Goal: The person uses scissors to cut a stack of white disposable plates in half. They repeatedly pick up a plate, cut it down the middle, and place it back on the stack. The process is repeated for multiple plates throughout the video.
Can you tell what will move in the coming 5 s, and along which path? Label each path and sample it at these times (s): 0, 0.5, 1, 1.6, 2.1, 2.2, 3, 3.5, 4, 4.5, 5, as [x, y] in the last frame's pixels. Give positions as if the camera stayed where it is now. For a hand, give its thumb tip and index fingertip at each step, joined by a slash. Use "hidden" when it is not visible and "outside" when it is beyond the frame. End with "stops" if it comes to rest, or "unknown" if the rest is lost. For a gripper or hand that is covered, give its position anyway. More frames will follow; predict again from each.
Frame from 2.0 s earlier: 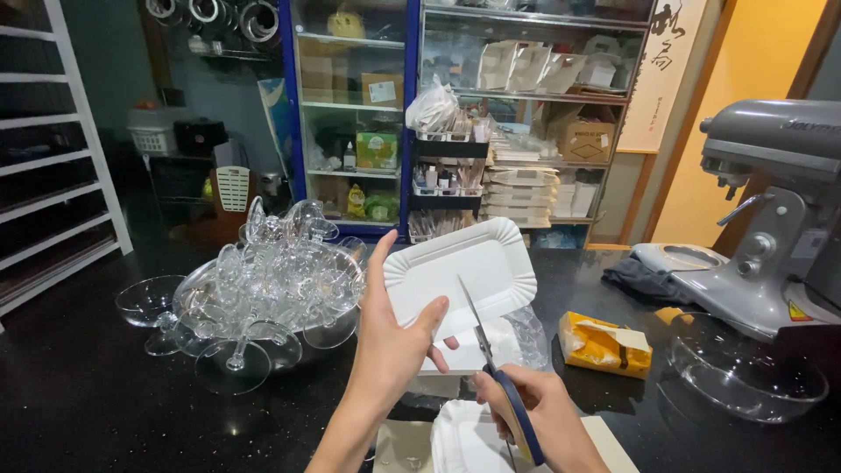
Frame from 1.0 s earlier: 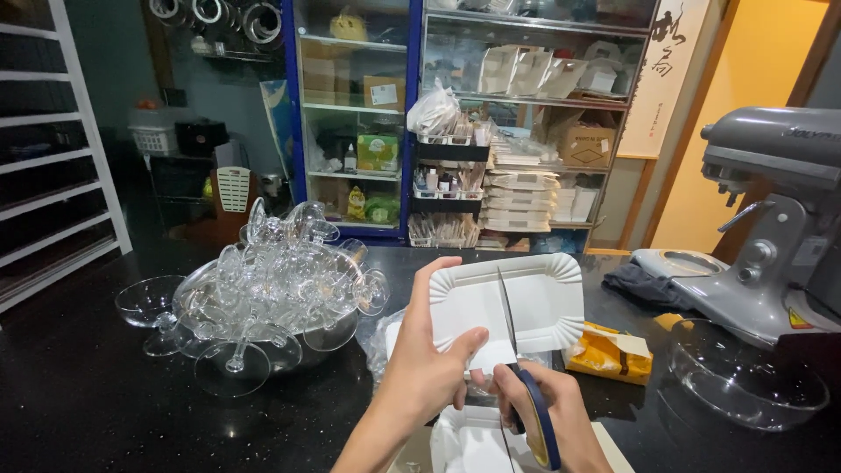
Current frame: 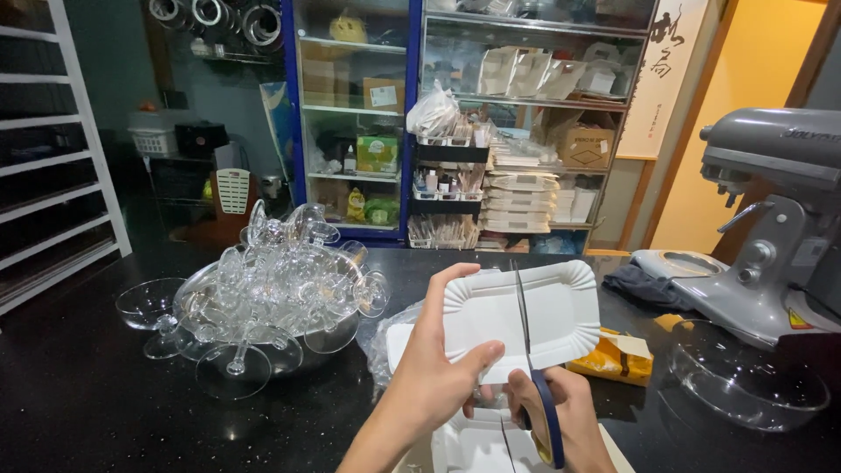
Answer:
blue and yellow scissors: [532, 368] [525, 368] [593, 345] [582, 358] [569, 379] [568, 381] [568, 363] [570, 352] [559, 354] [561, 353] [606, 331]
white paper plate: [518, 319] [461, 324] [477, 429] [488, 456] [487, 456] [487, 458] [497, 454] [477, 454] stops
white paper plate: [399, 342] [399, 342] [399, 342] [399, 342] [399, 342] [399, 342] [399, 342] [399, 342] [460, 359] [464, 354] [499, 334]
white paper plate half: hidden hidden [542, 393] [564, 437] [555, 454] [554, 454] [557, 460] [547, 466] stops
left hand: [494, 347]/[483, 272] [443, 300]/[457, 298] [463, 403]/[465, 363] [485, 435]/[451, 414] outside/[476, 457] outside/[474, 453] outside/[517, 442] [501, 411]/[483, 358] [466, 378]/[415, 328] [471, 367]/[423, 316] [520, 367]/[471, 286]
right hand: [511, 366]/[519, 403] [502, 379]/[517, 394] [563, 344]/[561, 372] [557, 387]/[591, 398] [550, 402]/[575, 415] [548, 405]/[581, 417] [549, 368]/[570, 396] [550, 368]/[562, 366] [551, 376]/[566, 352] [542, 370]/[559, 357] [565, 335]/[569, 334]

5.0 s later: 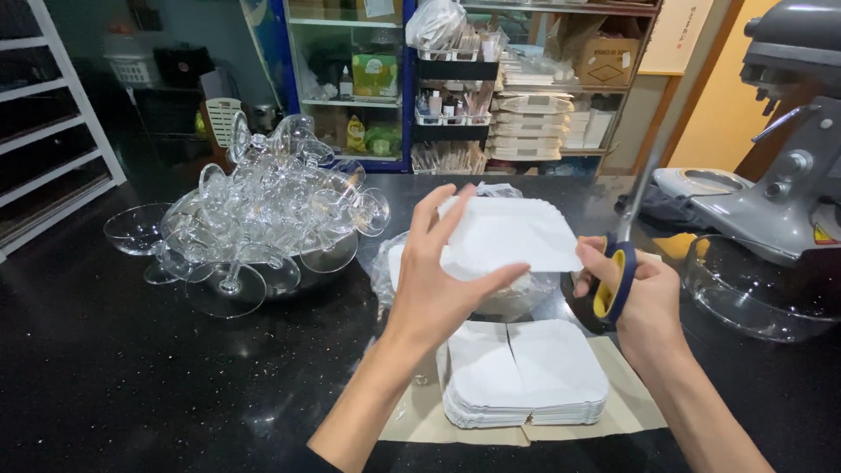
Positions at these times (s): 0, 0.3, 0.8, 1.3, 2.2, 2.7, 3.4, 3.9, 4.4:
blue and yellow scissors: [623, 240] [645, 234] [549, 269] [524, 285] [529, 278] [529, 272] [523, 288] [523, 282] [534, 278]
white paper plate: [506, 236] [521, 231] [458, 170] [456, 153] [511, 182] [510, 178] [486, 188] [499, 192] [526, 209]
left hand: [527, 274]/[474, 191] [478, 257]/[451, 231] [428, 215]/[424, 208] [425, 203]/[424, 190] [469, 221]/[448, 252] [469, 219]/[473, 234] [469, 217]/[377, 146] [487, 234]/[445, 150] [508, 251]/[469, 164]
right hand: [576, 246]/[581, 246] [599, 238]/[598, 238] [517, 280]/[525, 282] [505, 285]/[497, 306] [508, 277]/[501, 310] [515, 273]/[501, 312] [499, 292]/[526, 324] [500, 287]/[514, 320] [512, 281]/[513, 314]

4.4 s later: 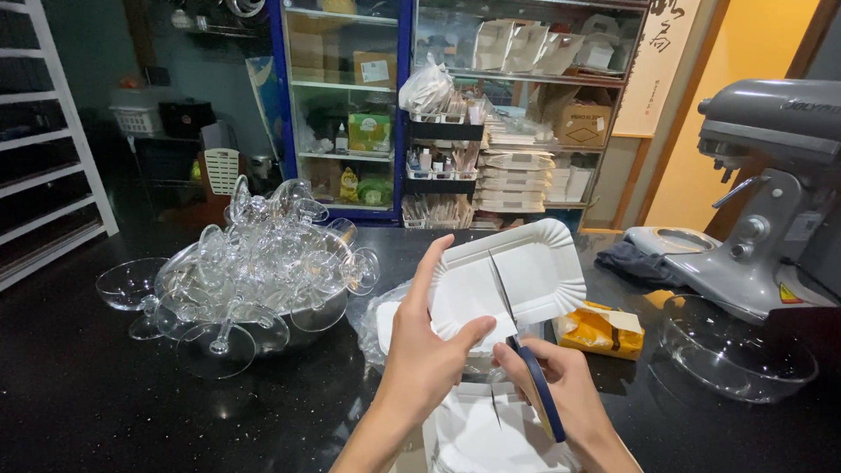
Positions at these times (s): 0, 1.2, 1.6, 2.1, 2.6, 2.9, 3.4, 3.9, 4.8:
blue and yellow scissors: [516, 342] [528, 344] [533, 342] [535, 341] [533, 348] [535, 347] [533, 350] [528, 352] [572, 318]
white paper plate: [505, 280] [516, 298] [525, 300] [526, 294] [460, 367] [468, 427] stops
white paper plate half: hidden hidden hidden hidden [572, 301] [573, 299] [568, 299] [564, 300] [550, 353]
left hand: [489, 319]/[453, 237] [500, 338]/[469, 248] [511, 341]/[478, 250] [497, 331]/[481, 253] [449, 332]/[448, 310] [459, 388]/[455, 389] [443, 395]/[437, 400] [457, 300]/[469, 305] [581, 409]/[558, 276]
right hand: [496, 344]/[498, 377] [503, 340]/[517, 385] [508, 339]/[519, 382] [510, 344]/[543, 387] [507, 358]/[521, 362] [509, 356]/[521, 363] [506, 357]/[520, 365] [501, 358]/[522, 373] [591, 343]/[609, 355]

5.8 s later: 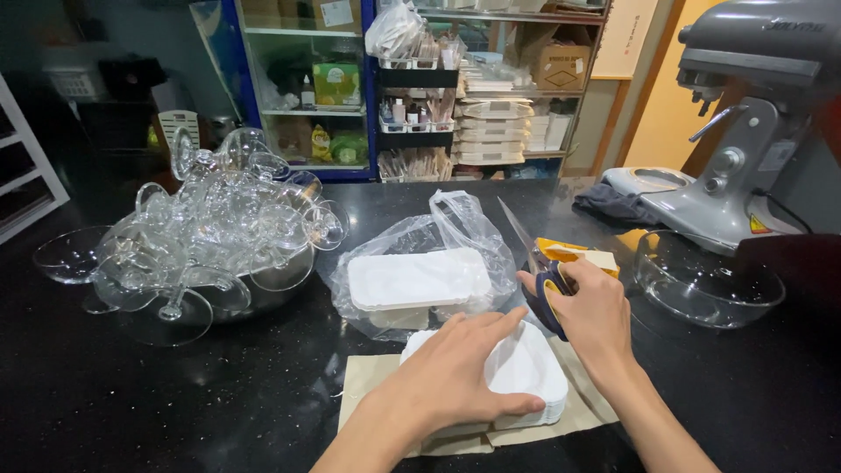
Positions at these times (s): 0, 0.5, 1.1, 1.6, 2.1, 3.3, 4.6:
blue and yellow scissors: [540, 267] [537, 270] [536, 271] [535, 269] [557, 260] [476, 293] [487, 285]
white paper plate: [419, 279] [422, 279] [417, 274] [421, 272] [456, 244] [414, 165] [457, 172]
white paper plate half: [528, 367] [498, 375] stops
left hand: [540, 410]/[521, 311] [419, 295]/[380, 252] [421, 295]/[373, 247] [427, 294]/[382, 240] [476, 285]/[432, 190] [393, 209]/[388, 238] [413, 221]/[400, 260]
right hand: [522, 276]/[572, 304] [521, 281]/[551, 284] [526, 288]/[548, 273] [527, 285]/[547, 275] [525, 262]/[530, 277] [462, 302]/[445, 316] [472, 289]/[454, 314]

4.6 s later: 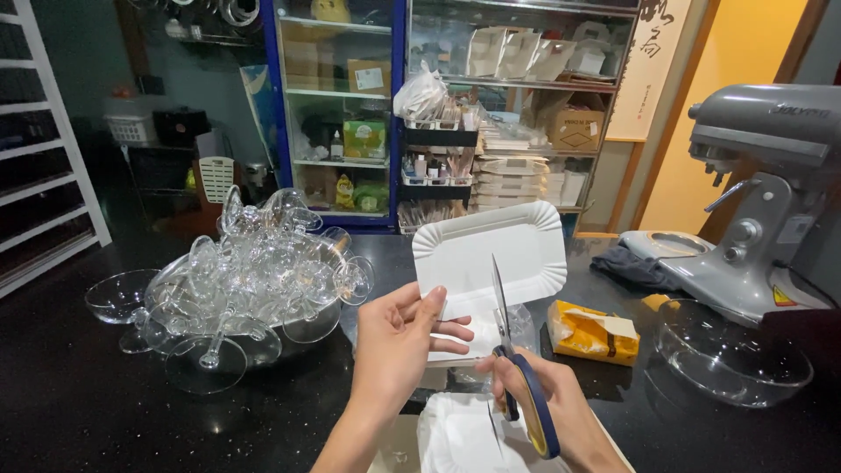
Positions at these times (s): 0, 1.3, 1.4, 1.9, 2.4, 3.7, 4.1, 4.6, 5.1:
blue and yellow scissors: [509, 351] [502, 361] [500, 359] [510, 351] [513, 353] [533, 355] [530, 356] [618, 327] [562, 356]
white paper plate: [490, 258] [467, 272] [467, 270] [496, 293] [496, 294] [517, 306] [475, 327] [475, 425] [471, 432]
left hand: [442, 287]/[428, 324] [456, 312]/[413, 229] [455, 311]/[415, 230] [479, 334]/[450, 244] [482, 334]/[446, 244] [492, 348]/[473, 263] [452, 300]/[463, 282] [454, 392]/[456, 393] outside/[485, 379]
right hand: [495, 354]/[476, 378] [487, 366]/[479, 399] [487, 365]/[480, 398] [497, 354]/[484, 389] [494, 360]/[490, 396] [508, 355]/[515, 395] [504, 362]/[534, 394] [584, 314]/[583, 351] [541, 378]/[543, 374]

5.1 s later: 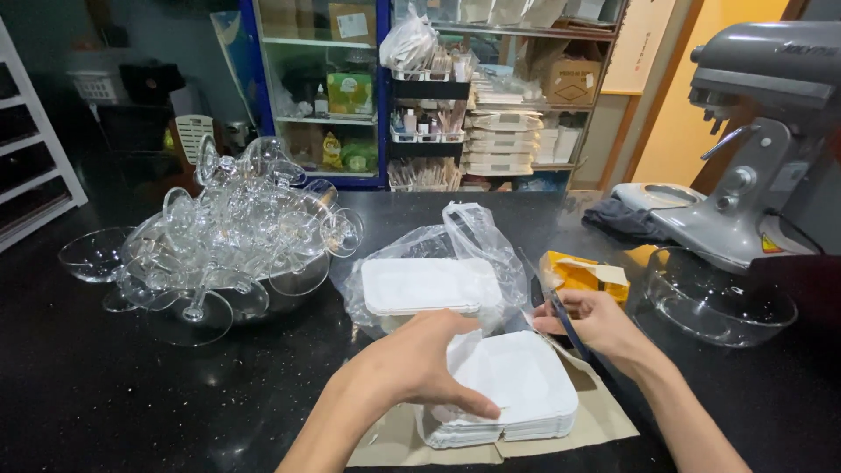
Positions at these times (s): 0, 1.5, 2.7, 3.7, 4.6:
blue and yellow scissors: [553, 302] [553, 285] [546, 283] [550, 279] [561, 276]
left hand: [494, 416]/[477, 324] [532, 434]/[485, 363] [436, 313]/[391, 274] [434, 311]/[389, 269] [433, 289]/[421, 284]
right hand: [532, 324]/[533, 320] [527, 303]/[530, 297] [554, 310]/[556, 276] [531, 294]/[549, 273] [527, 284]/[539, 285]

